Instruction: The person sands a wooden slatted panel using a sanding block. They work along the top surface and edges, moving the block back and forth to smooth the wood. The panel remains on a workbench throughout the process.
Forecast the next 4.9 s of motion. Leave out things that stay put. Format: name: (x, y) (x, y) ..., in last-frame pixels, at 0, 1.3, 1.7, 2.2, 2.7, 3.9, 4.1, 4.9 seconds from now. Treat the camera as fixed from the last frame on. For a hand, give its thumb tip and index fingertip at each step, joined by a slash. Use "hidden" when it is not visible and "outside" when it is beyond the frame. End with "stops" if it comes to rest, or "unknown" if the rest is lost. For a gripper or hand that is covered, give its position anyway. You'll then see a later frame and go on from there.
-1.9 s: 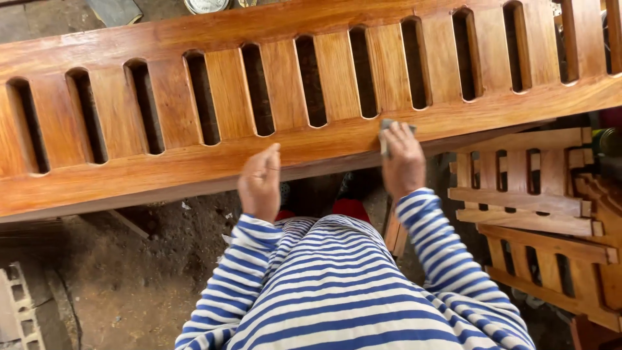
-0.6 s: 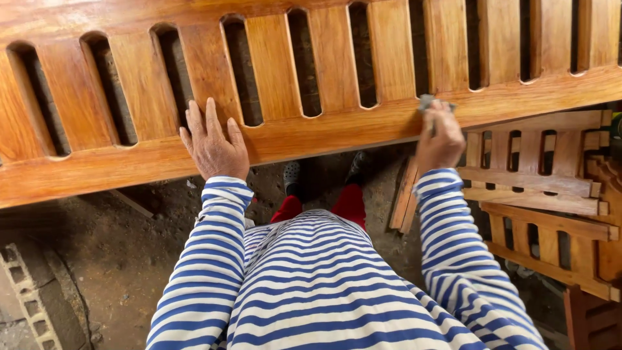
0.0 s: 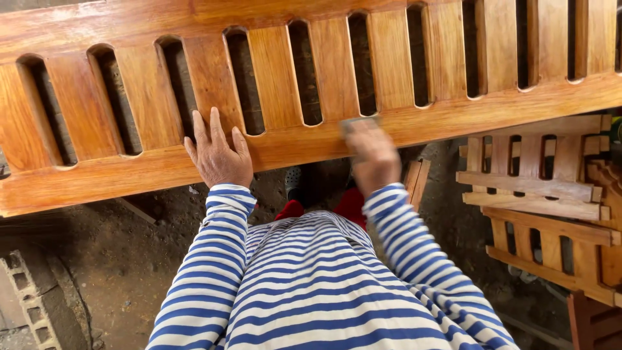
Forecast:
gray sanding block: (360, 132) (357, 131) (371, 131) (296, 160) (480, 121) (239, 167) (203, 160) (429, 113)
left hand: (236, 129)/(213, 108) (238, 133)/(218, 110) (238, 133)/(218, 110) (238, 134)/(221, 110) (238, 136)/(222, 114) (155, 140)/(137, 118) (150, 138)/(126, 119) (167, 139)/(147, 119)
right hand: (360, 142)/(347, 137) (345, 134)/(344, 128) (360, 134)/(357, 133) (298, 169)/(282, 160) (475, 123)/(469, 126) (243, 182)/(223, 176) (208, 179)/(192, 172) (420, 117)/(425, 105)

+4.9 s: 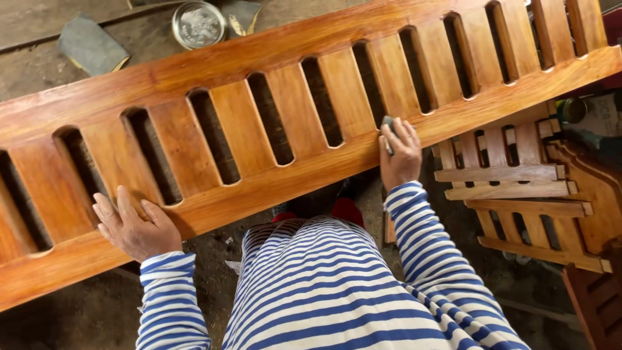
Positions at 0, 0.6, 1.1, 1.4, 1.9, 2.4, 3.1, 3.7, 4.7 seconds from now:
gray sanding block: (390, 131) (506, 101) (454, 117) (559, 76) (503, 101) (516, 87) (540, 89) (370, 154) (500, 103)
left hand: (143, 203)/(120, 187) (330, 115)/(323, 85) (328, 117)/(322, 90) (327, 116)/(323, 94) (328, 116)/(326, 97) (326, 116)/(323, 96) (327, 119)/(326, 100) (325, 117)/(321, 101) (388, 101)/(367, 92)
right hand: (382, 136)/(385, 125) (498, 102)/(499, 96) (443, 124)/(444, 115) (551, 78)/(549, 73) (492, 106)/(492, 97) (501, 89)/(500, 85) (536, 87)/(532, 87) (363, 169)/(361, 163) (496, 116)/(495, 112)

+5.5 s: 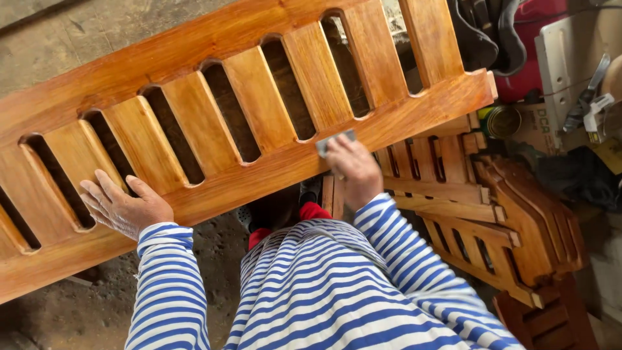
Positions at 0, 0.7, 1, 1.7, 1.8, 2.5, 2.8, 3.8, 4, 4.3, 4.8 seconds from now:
gray sanding block: (335, 147) (288, 159) (384, 130) (194, 214) (231, 180) (322, 146) (373, 144) (260, 171) (286, 175) (431, 108) (439, 111)
left hand: (128, 179)/(96, 173) (132, 177)/(99, 173) (129, 180)/(99, 174) (149, 181)/(120, 166) (167, 198)/(135, 181) (292, 201)/(257, 176) (369, 183)/(335, 147) (261, 181)/(255, 162) (309, 175)/(293, 158) (442, 122)/(451, 101) (446, 131)/(459, 106)
right hand: (333, 160)/(326, 160) (282, 179)/(275, 172) (369, 128)/(367, 136) (194, 225)/(190, 223) (227, 192)/(225, 192) (322, 156)/(321, 150) (374, 137)/(372, 135) (447, 94)/(441, 89) (504, 86)/(501, 81) (530, 112)/(527, 108) (494, 103)/(504, 90)

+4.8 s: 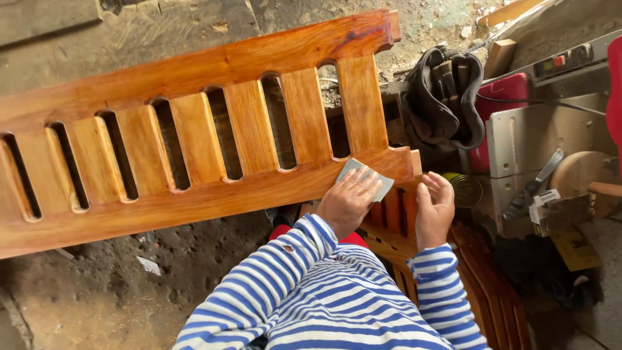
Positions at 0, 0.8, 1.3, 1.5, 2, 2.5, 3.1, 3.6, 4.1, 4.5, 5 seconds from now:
gray sanding block: (364, 181) (361, 135) (351, 104) (369, 156) (372, 147) (374, 101) (381, 108) (302, 157) (303, 135) (301, 91) (314, 122)
left hand: (369, 201)/(382, 181) (374, 150)/(382, 131) (364, 118)/(371, 98) (376, 173)/(392, 155) (381, 164)/(393, 146) (390, 125)/(392, 115) (392, 127)/(397, 112) (315, 175)/(320, 155) (320, 153)/(322, 130) (321, 104)/(319, 85) (330, 138)/(333, 118)
right hand: (421, 184)/(432, 174) (425, 156)/(422, 142) (427, 157)/(420, 145) (425, 155)/(418, 144) (426, 156)/(416, 146) (428, 158)/(419, 147) (428, 161)/(418, 151) (425, 159)/(434, 143) (403, 159)/(408, 145) (400, 160)/(401, 148) (398, 159)/(401, 147)

